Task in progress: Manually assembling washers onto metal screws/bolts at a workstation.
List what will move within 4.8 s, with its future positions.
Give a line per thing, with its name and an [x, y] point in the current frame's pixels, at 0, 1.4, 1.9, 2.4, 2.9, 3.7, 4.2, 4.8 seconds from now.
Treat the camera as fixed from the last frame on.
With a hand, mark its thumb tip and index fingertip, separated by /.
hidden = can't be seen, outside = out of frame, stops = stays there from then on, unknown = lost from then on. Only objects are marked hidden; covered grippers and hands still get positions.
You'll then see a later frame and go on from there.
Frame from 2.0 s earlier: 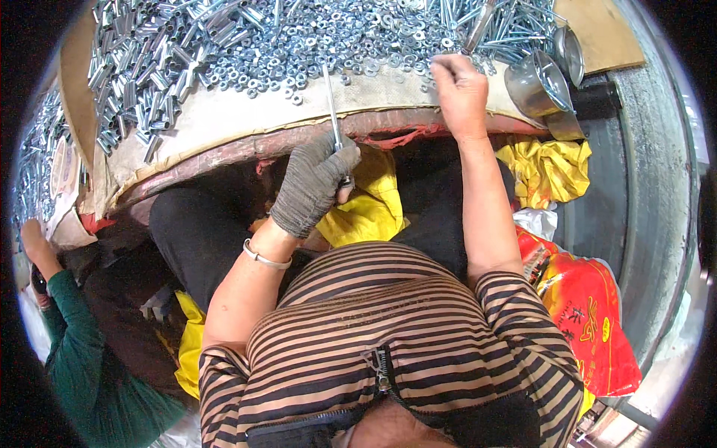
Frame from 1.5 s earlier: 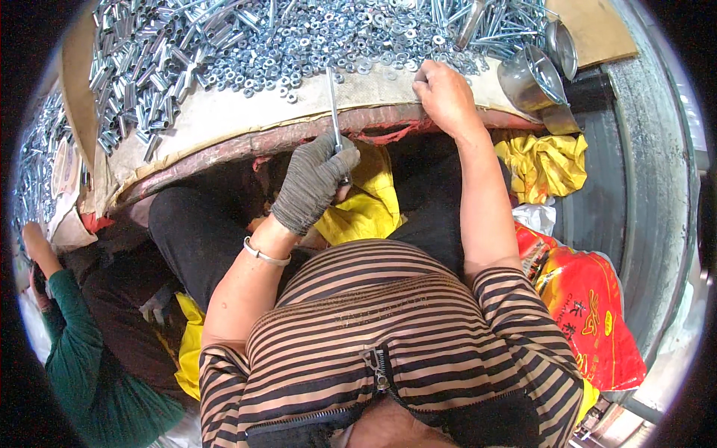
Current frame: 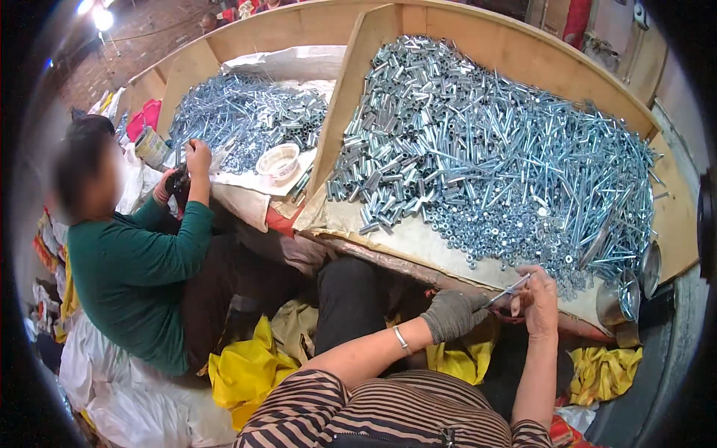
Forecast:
long silver bolt: [505, 292] [523, 308] [510, 274] [524, 310] [536, 342] hidden hidden hidden
left hand: [490, 311]/[487, 301] [492, 327]/[488, 321] [493, 306]/[485, 308] [493, 327]/[488, 323] [504, 357]/[498, 354] [345, 215]/[331, 215] [357, 208]/[344, 202] [368, 216]/[354, 212]
right hand: [533, 272]/[523, 273] [502, 303]/[493, 298] [546, 302]/[520, 290] [528, 305]/[518, 305] [524, 341]/[523, 353] [536, 303]/[532, 299] [529, 306]/[526, 303] [528, 305]/[525, 303]

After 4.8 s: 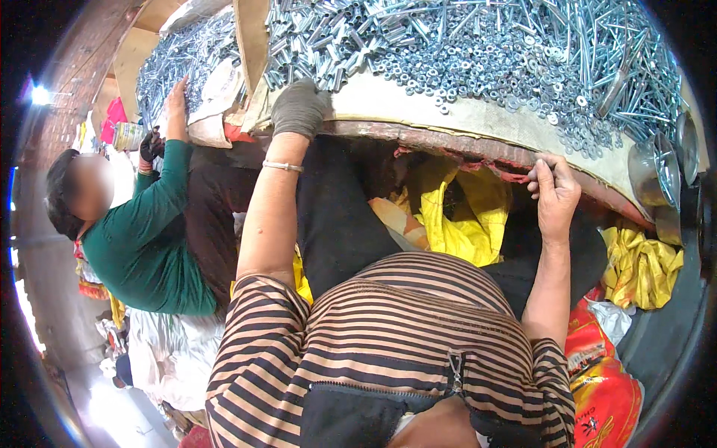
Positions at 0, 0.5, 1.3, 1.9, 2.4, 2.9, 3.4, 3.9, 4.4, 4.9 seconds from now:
long silver bolt: hidden hidden hidden hidden [540, 123] [495, 171] [494, 188] [495, 183] [460, 156] [459, 126]
handful of metal sleeves: hidden [279, 110] [404, 106] [440, 139] [450, 136] [458, 155] [461, 160] [450, 155] [459, 192] [459, 161]
left hand: [323, 92]/[311, 92] [276, 87]/[281, 82] [394, 77]/[401, 80] [451, 139]/[460, 144] [466, 148]/[462, 144] [466, 160]/[468, 152] [463, 174]/[473, 162] [473, 173]/[482, 171] [476, 174]/[477, 182] [478, 169]/[478, 172]
right hand: [539, 162]/[535, 159] [541, 163]/[537, 161] [536, 135]/[530, 133] [449, 32]/[470, 38] [565, 100]/[569, 104] [516, 197]/[518, 194] [519, 213]/[521, 213] [513, 205]/[518, 207] [507, 134]/[512, 123] [553, 125]/[547, 116]

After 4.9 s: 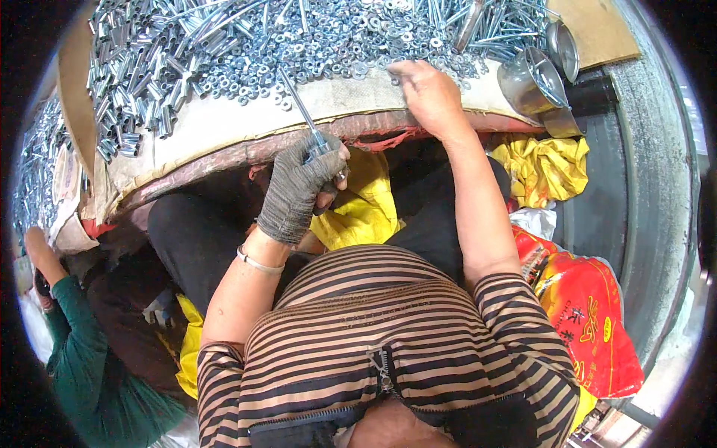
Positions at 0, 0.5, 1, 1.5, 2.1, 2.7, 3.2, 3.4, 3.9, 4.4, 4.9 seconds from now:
long silver bolt: [307, 118] [309, 117] [313, 113] [363, 133] [335, 109] [358, 133] [360, 110] [306, 125] [346, 107] [371, 131] [410, 152]
handful of metal sleeves: [320, 155] [318, 153] [320, 153] [331, 168] [316, 152] [330, 164] [327, 157] [293, 145] [315, 153] [336, 162] [359, 185]
small metal washer: hidden hidden [404, 84] [393, 107] [328, 136] hidden hidden hidden hidden hidden hidden
left hand: [344, 154]/[344, 157] [341, 152]/[338, 162] [341, 153]/[337, 161] [336, 175]/[328, 162] [335, 159]/[330, 147] [331, 175]/[326, 161] [344, 166]/[340, 155] [318, 146]/[310, 137] [334, 160]/[324, 153] [343, 167]/[338, 157] [374, 189]/[367, 172]
right hand: [408, 75]/[399, 69] [396, 95]/[404, 91] [397, 88]/[409, 83] [398, 99]/[392, 99] [358, 62]/[356, 70] [388, 105]/[381, 101] [326, 131]/[325, 128] [316, 137]/[287, 124] [388, 91]/[361, 97] [361, 115]/[357, 133] [378, 164]/[399, 177]

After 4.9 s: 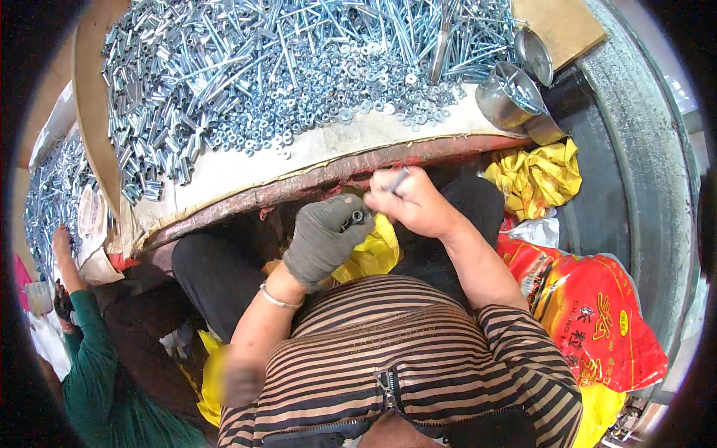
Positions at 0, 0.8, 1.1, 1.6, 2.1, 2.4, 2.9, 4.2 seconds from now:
long silver bolt: hidden hidden hidden [402, 112] [385, 127] [381, 127] [307, 183] [357, 192]
handful of metal sleeves: [354, 218] [327, 189] hidden hidden hidden hidden [266, 182] [303, 200]
left hand: [367, 220]/[360, 206] [347, 190]/[351, 185] [338, 174]/[344, 181] [340, 173]/[350, 178] [340, 170]/[352, 169] [342, 176]/[353, 164] [257, 176]/[272, 172] [324, 199]/[325, 186]
right hand: [367, 197]/[388, 207] [395, 45]/[406, 43] [413, 33]/[426, 32] [417, 88]/[416, 91] [383, 109]/[392, 106] [379, 114]/[386, 109] [347, 199]/[337, 188] [395, 197]/[386, 190]

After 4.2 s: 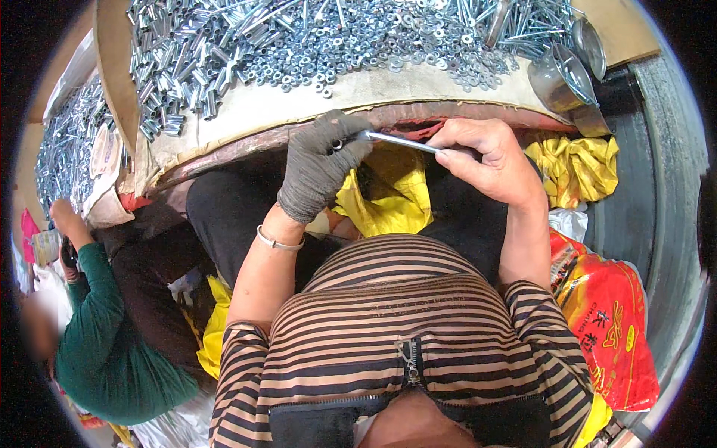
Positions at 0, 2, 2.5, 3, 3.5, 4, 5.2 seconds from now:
long silver bolt: [403, 142] [354, 116] [353, 120] [351, 116] [358, 115] [397, 115] [409, 144]
handful of metal sleeves: [342, 143] [370, 156] [369, 160] [365, 155] [363, 152] hidden hidden
left hand: [366, 145]/[368, 132] [383, 140]/[380, 152] [382, 146]/[381, 158] [382, 142]/[381, 151] [388, 149]/[386, 154] [404, 152]/[398, 156] [385, 173]/[377, 164]
right hand: [445, 154]/[436, 145] [462, 70]/[461, 66] [436, 64]/[435, 56] [444, 64]/[444, 61] [444, 82]/[444, 71] [459, 81]/[460, 70] [455, 108]/[444, 106]

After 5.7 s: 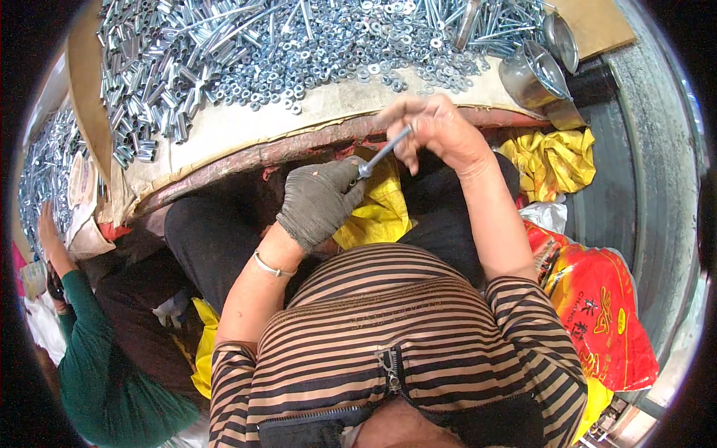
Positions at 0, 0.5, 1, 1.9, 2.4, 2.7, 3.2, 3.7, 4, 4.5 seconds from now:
long silver bolt: [385, 150] [378, 124] [393, 126] [335, 104] [377, 129] [412, 141] hidden hidden hidden hidden
long silver bolt: hidden hidden hidden hidden hidden hidden hidden [475, 6] [408, 94] [373, 131]
handful of metal sleeves: [354, 183] hidden hidden [308, 152] [346, 167] [346, 169] [346, 172] [337, 164] [322, 142] [323, 139]
small metal washer: [365, 170] [367, 150] [376, 145] [322, 132] [356, 153] hidden hidden hidden hidden hidden
left hand: [364, 185]/[359, 173] [362, 170]/[356, 166] [368, 167]/[358, 162] [332, 147]/[323, 143] [359, 165]/[349, 162] [378, 182]/[371, 172] [367, 175]/[366, 173] [327, 134]/[346, 145] [304, 135]/[330, 127] [299, 138]/[323, 134]
right hand: [407, 120]/[385, 123] [403, 79]/[396, 78] [415, 98]/[412, 98] [371, 93]/[323, 100] [365, 112]/[364, 127] [383, 149]/[403, 166] [447, 41]/[446, 49] [467, 9]/[478, 11] [431, 73]/[430, 74] [418, 121]/[400, 115]

